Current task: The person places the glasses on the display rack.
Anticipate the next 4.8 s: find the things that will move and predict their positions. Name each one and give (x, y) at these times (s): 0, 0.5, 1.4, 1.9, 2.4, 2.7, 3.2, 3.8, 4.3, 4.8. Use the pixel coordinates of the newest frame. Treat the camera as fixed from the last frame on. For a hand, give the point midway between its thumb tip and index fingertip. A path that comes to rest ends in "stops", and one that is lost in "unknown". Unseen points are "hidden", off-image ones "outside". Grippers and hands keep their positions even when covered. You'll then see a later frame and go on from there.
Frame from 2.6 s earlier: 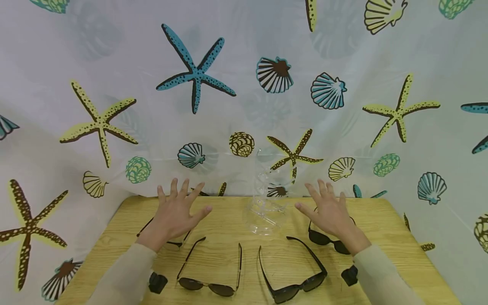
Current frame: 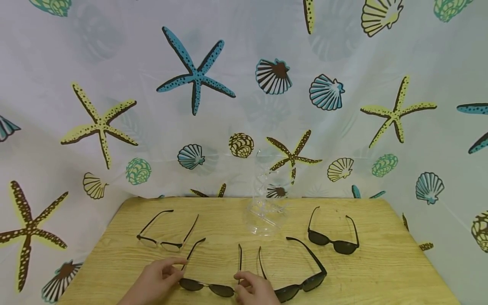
gold-rimmed aviator sunglasses: (207, 286) (207, 285) (222, 261) (237, 244) (247, 230) (252, 225) (257, 218) (260, 214) stops
left hand: (181, 255) (180, 256) (197, 232) (210, 216) (220, 204) (225, 199) (230, 195) (232, 192) stops
right hand: (223, 267) (222, 268) (235, 249) (247, 236) (255, 226) (259, 221) (263, 216) (266, 212) (266, 209) (265, 207)

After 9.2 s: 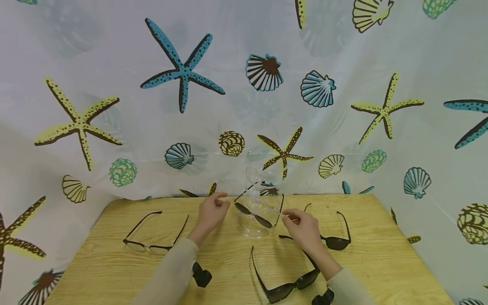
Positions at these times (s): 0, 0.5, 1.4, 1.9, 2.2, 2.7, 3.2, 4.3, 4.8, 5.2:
thick-framed black sunglasses: (294, 285) (294, 285) (294, 285) (294, 285) (294, 285) (293, 285) (288, 280) (257, 247) (254, 231) (253, 220)
left hand: (219, 193) (226, 215) (246, 263) (250, 272) (252, 271) (251, 270) (245, 261) (222, 219) (221, 204) (221, 195)
right hand: (266, 208) (282, 215) (287, 240) (287, 244) (287, 244) (287, 244) (286, 241) (267, 224) (265, 214) (264, 206)

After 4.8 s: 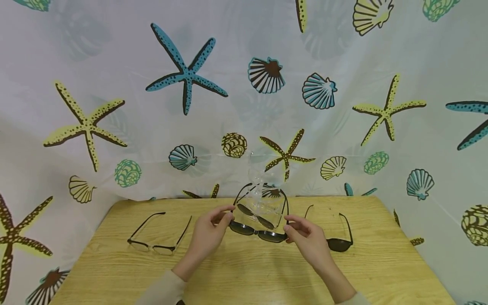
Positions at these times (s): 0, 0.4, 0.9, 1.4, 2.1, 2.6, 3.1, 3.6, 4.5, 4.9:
thick-framed black sunglasses: (256, 232) (255, 220) (255, 212) (255, 207) stops
left hand: (223, 205) (224, 196) (226, 186) (228, 183) stops
right hand: (267, 214) (266, 207) (265, 201) (265, 197) stops

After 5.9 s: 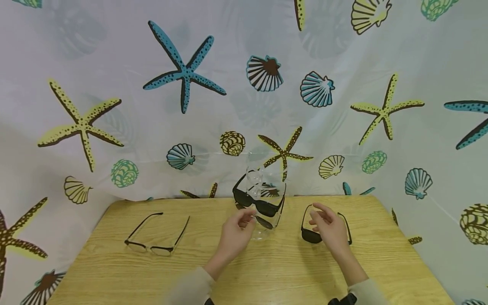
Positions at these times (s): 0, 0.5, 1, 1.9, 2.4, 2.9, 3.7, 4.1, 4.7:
left hand: (243, 209) (273, 221) (282, 217) (285, 218) (288, 220) (289, 219) (288, 214) (285, 211) (277, 209)
right hand: (292, 200) (321, 210) (333, 220) (327, 227) (326, 228) (326, 228) (326, 223) (325, 221) (319, 219)

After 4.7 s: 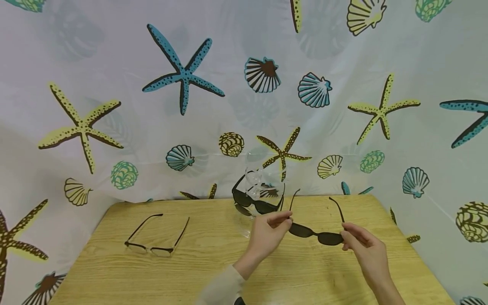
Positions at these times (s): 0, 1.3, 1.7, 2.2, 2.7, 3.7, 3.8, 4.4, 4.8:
black sunglasses with thin arms: (316, 234) (289, 239) (277, 238) (263, 229) (256, 218) (255, 200) (256, 199) (255, 191) (255, 190)
left hand: (276, 209) (249, 216) (238, 215) (226, 207) (224, 196) (226, 179) (227, 177) (226, 172) (227, 171)
right hand: (319, 218) (298, 220) (287, 220) (273, 215) (267, 209) (265, 194) (265, 192) (263, 186) (263, 185)

